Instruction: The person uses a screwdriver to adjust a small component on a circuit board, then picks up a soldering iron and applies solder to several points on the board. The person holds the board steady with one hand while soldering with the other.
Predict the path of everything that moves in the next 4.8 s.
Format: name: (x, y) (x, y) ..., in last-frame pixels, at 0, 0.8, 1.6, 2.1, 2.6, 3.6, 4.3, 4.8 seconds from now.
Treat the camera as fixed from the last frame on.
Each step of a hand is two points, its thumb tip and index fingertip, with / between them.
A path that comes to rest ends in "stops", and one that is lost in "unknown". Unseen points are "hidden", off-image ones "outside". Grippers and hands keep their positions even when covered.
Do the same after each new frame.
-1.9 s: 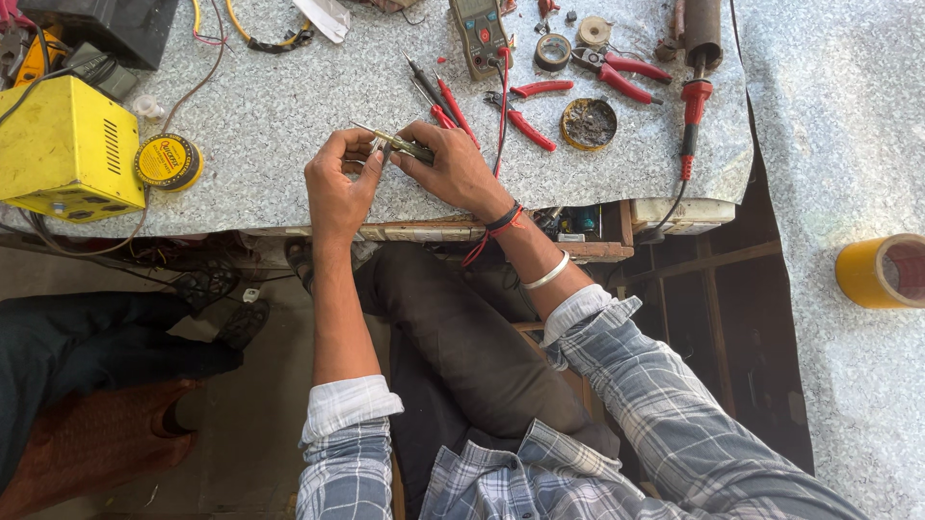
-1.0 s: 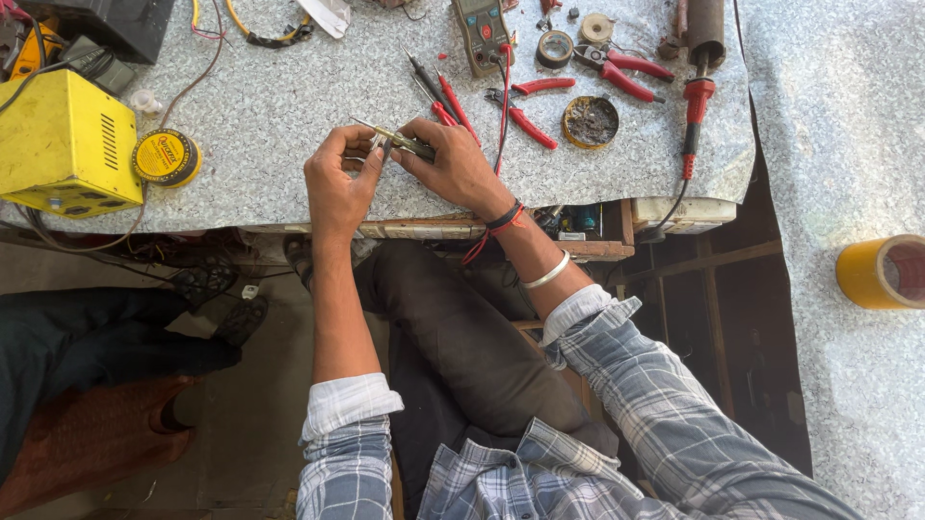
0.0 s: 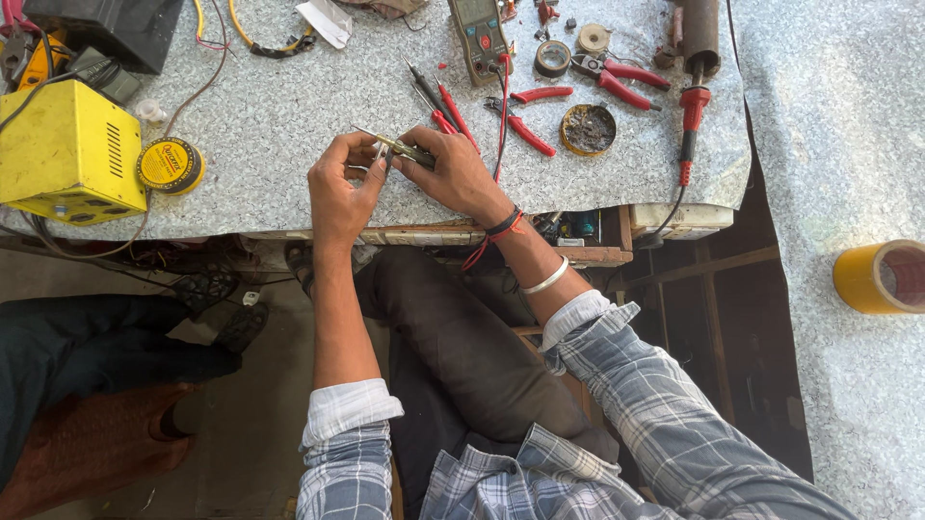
small green circuit board: (370, 157) (371, 156) (370, 158) (374, 160) (372, 155) (340, 130) (348, 137) (347, 146)
left hand: (384, 157)/(374, 139) (384, 154)/(378, 139) (379, 158)/(376, 141) (370, 153)/(376, 142) (386, 153)/(379, 140) (357, 127)/(335, 112) (363, 133)/(343, 122) (363, 143)/(341, 135)
right hand: (395, 164)/(404, 149) (398, 162)/(405, 149) (395, 163)/(402, 147) (391, 166)/(395, 139) (395, 164)/(401, 147) (404, 130)/(419, 139) stops

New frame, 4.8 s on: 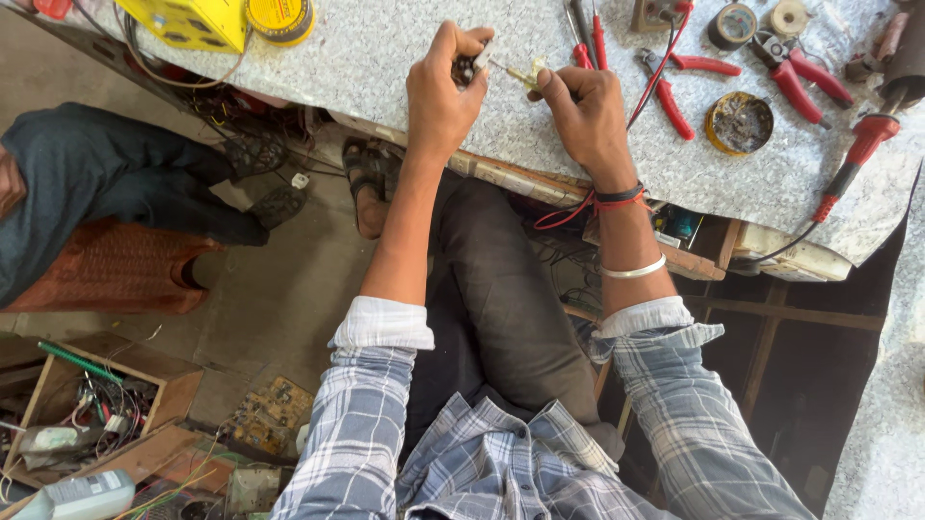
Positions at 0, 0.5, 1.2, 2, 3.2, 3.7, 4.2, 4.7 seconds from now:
small green circuit board: (470, 65) (474, 69) (482, 75) (481, 53) (519, 52) (528, 48) (530, 49) (524, 59)
clear-handled tester screwdriver: (532, 81) (532, 84) (538, 97) (543, 64) (589, 35) (588, 45) (588, 45) (575, 57)
left hand: (487, 68)/(470, 51) (486, 75)/(475, 59) (488, 83)/(485, 56) (502, 50)/(481, 45) (523, 72)/(526, 21) (518, 61)/(522, 16) (517, 64)/(524, 20) (508, 48)/(522, 33)
right hand: (539, 73)/(537, 96) (538, 89)/(541, 90) (540, 96)/(546, 95) (542, 64)/(542, 66) (546, 53)/(559, 18) (548, 51)/(558, 21) (540, 59)/(558, 26) (531, 68)/(547, 39)

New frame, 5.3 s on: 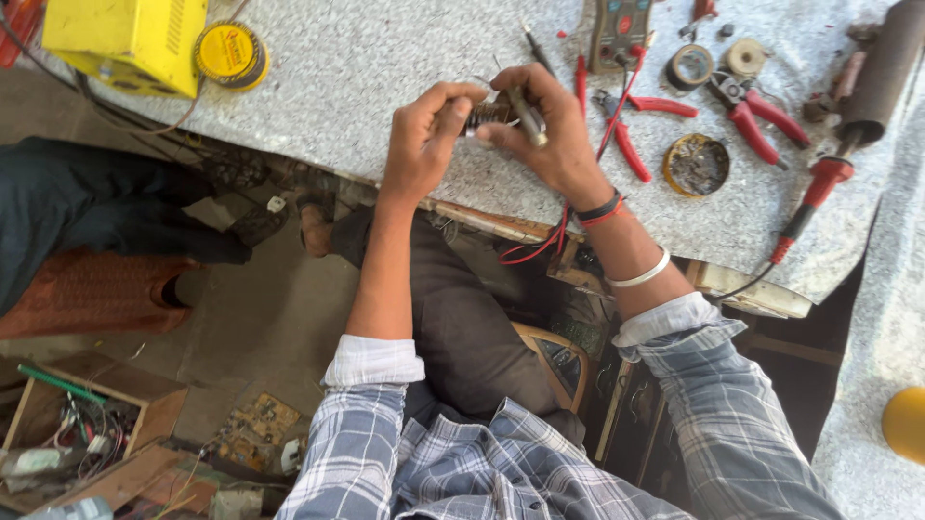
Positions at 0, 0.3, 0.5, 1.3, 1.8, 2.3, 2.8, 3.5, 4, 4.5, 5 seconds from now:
small green circuit board: (490, 114) (491, 115) (477, 120) (469, 111) (479, 112) (478, 114) (479, 111) (480, 124) (494, 113) (495, 114) (448, 83)
clear-handled tester screwdriver: (525, 111) (518, 130) (490, 133) (518, 119) (514, 125) (504, 126) (516, 109) (518, 115) (552, 97) (549, 96) (513, 113)
left hand: (467, 100)/(480, 94) (477, 116)/(482, 106) (472, 119)/(478, 106) (470, 117)/(460, 83) (460, 113)/(456, 95) (462, 117)/(465, 100) (457, 110)/(453, 106) (469, 129)/(454, 114) (470, 125)/(465, 103) (475, 117)/(471, 106) (437, 93)/(431, 78)
right hand: (478, 133)/(499, 91) (476, 140)/(493, 102) (474, 137)/(489, 105) (479, 120)/(503, 92) (472, 134)/(501, 99) (472, 136)/(498, 92) (483, 116)/(511, 78) (482, 115)/(498, 90) (509, 93)/(523, 74) (509, 93)/(517, 77) (506, 124)/(510, 55)

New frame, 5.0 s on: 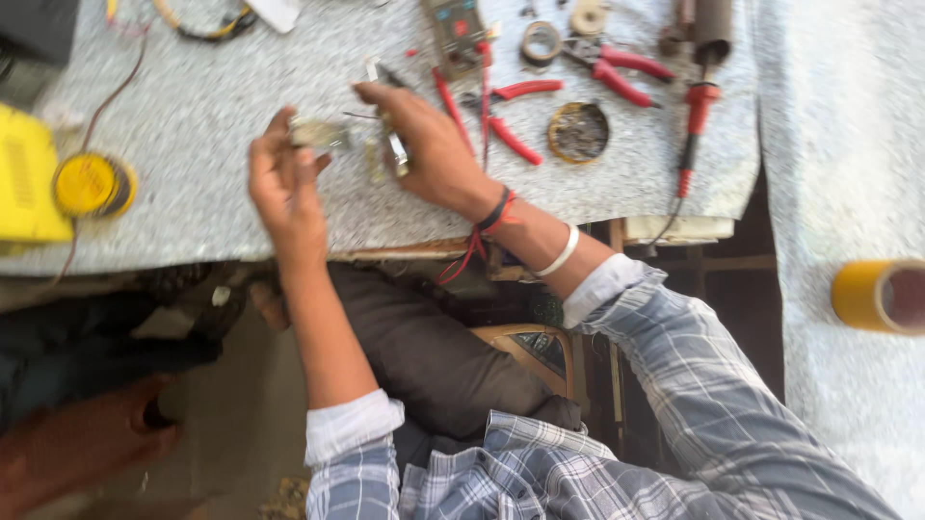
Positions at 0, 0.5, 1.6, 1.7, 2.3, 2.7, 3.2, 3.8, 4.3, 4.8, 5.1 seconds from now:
small green circuit board: (317, 134) (320, 151) (324, 160) (322, 161) (321, 161) (334, 155) (340, 146) (483, 173) (584, 193) (577, 185) (575, 179)
clear-handled tester screwdriver: (392, 140) (349, 158) stops
red and black soldering iron: (699, 107) (699, 107) (736, 154) (751, 170) (665, 163) (670, 176) (692, 193) (838, 315) (789, 294) (748, 254) (743, 257)
speckled grey table cover sheet: (303, 84) (303, 84) (303, 84) (303, 84) (303, 84) (303, 84) (303, 84) (303, 84) (289, 105) (296, 100) (296, 98)
left hand: (307, 148)/(298, 134) (296, 148)/(297, 143) (297, 154)/(304, 143) (299, 154)/(304, 144) (295, 153)/(303, 145) (311, 156)/(312, 143) (337, 156)/(317, 143) (497, 202)/(474, 188) (604, 186)/(594, 181) (605, 175)/(593, 173) (601, 173)/(589, 171)
right hand: (391, 152)/(362, 89) (399, 141)/(366, 106) (699, 164)/(719, 155) (738, 182)/(750, 168) (664, 166)/(664, 153) (707, 182)/(686, 174) (730, 202)/(706, 189) (837, 325)/(833, 306) (772, 305)/(787, 286) (727, 265)/(739, 237) (728, 264)/(736, 238)

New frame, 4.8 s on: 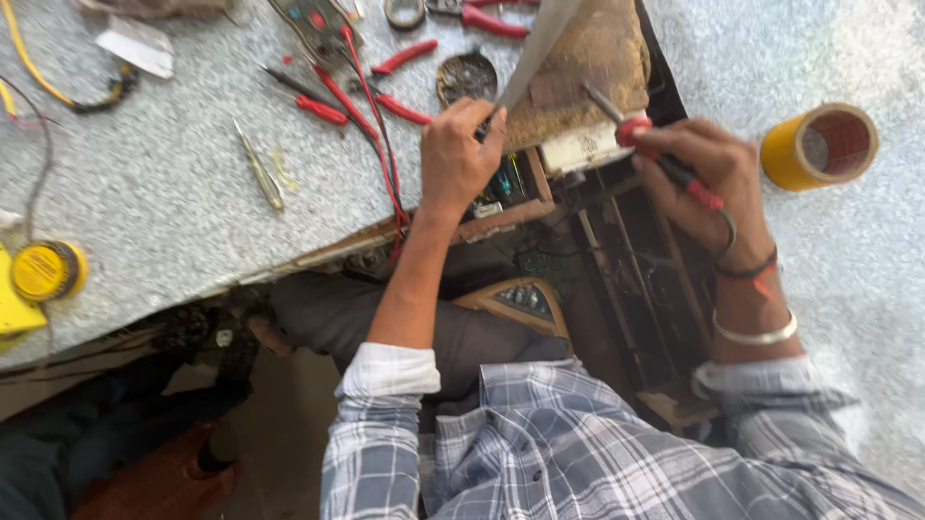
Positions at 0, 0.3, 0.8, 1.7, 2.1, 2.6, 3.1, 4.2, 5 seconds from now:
small green circuit board: (484, 127) (482, 122) (484, 119) (481, 116) (481, 116) (476, 119) (305, 145) (298, 145) (294, 154)
red and black soldering iron: (646, 142) (641, 146) (629, 134) (621, 139) (618, 147) (684, 157) (513, 83) (429, 117) (399, 142)
speckled grey table cover sheet: (202, 130) (200, 129) (197, 130) (192, 129) (189, 134) (185, 137) (210, 210) stops
left hand: (506, 110)/(496, 111) (503, 109)/(493, 111) (503, 105)/(495, 105) (501, 102)/(492, 104) (496, 100)/(490, 101) (501, 105)/(496, 112) (256, 125)/(282, 93) (286, 149)/(283, 122) (259, 158)/(285, 126)
right hand: (640, 159)/(640, 129) (638, 158)/(637, 130) (621, 150)/(620, 124) (612, 155)/(612, 131) (608, 149)/(609, 126) (704, 147)/(683, 152) (548, 67)/(510, 76) (446, 116)/(437, 104) (413, 157)/(403, 132)

